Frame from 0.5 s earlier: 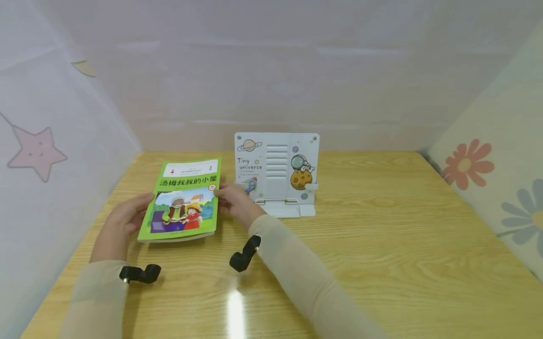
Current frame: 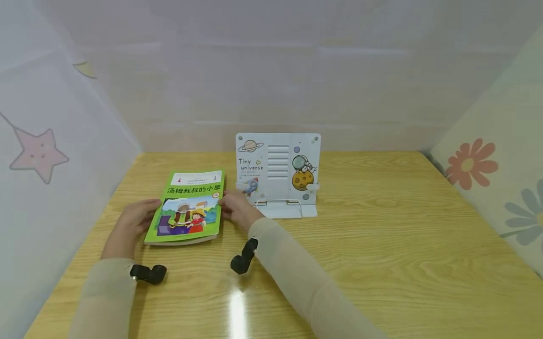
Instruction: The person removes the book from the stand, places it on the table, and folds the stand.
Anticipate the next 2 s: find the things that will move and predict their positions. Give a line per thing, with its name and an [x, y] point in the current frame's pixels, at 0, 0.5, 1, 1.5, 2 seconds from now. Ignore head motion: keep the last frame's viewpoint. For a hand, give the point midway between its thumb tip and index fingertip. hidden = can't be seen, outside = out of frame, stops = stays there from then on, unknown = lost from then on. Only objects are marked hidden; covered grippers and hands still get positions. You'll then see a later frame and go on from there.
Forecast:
left hand: [164, 201] [164, 200] [161, 200] [153, 196] [167, 178]
right hand: [224, 198] [221, 201] [222, 200] [230, 194] [251, 178]

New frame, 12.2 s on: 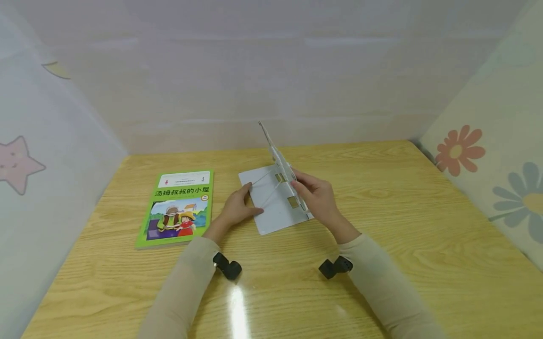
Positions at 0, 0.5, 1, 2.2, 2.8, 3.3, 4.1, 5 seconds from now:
white folding book stand: [277, 186] [283, 185] [288, 183] [281, 186] [273, 185] [270, 185] [266, 192] [266, 198]
left hand: [262, 196] [262, 196] [262, 196] [262, 196] [256, 183] [249, 172] [239, 195] [236, 213]
right hand: [297, 177] [313, 174] [326, 169] [306, 176] [284, 186] [266, 203] [252, 222] [252, 233]

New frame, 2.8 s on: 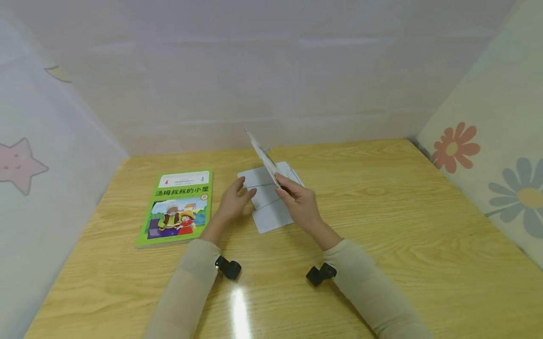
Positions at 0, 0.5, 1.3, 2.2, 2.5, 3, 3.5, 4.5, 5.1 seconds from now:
white folding book stand: [271, 184] [268, 183] [264, 191] [264, 197] stops
left hand: [254, 182] [248, 171] [238, 194] [236, 212] [235, 211] [235, 211] [236, 211] [235, 209] [233, 207]
right hand: [282, 184] [264, 201] [251, 220] [251, 231] [277, 206] [313, 202] [310, 203] [307, 208] [307, 211]

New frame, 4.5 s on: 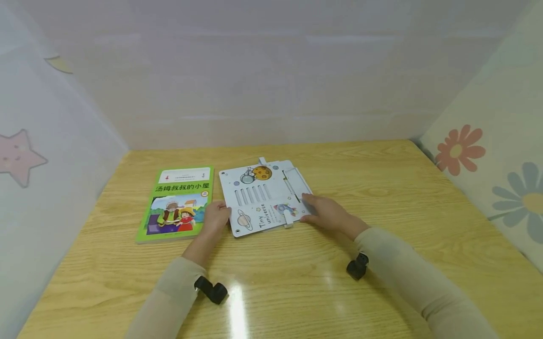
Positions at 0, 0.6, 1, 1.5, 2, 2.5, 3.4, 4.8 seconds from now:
right hand: [308, 208] [307, 211] [306, 212] [305, 214] [297, 217] [285, 220] [286, 220] unknown

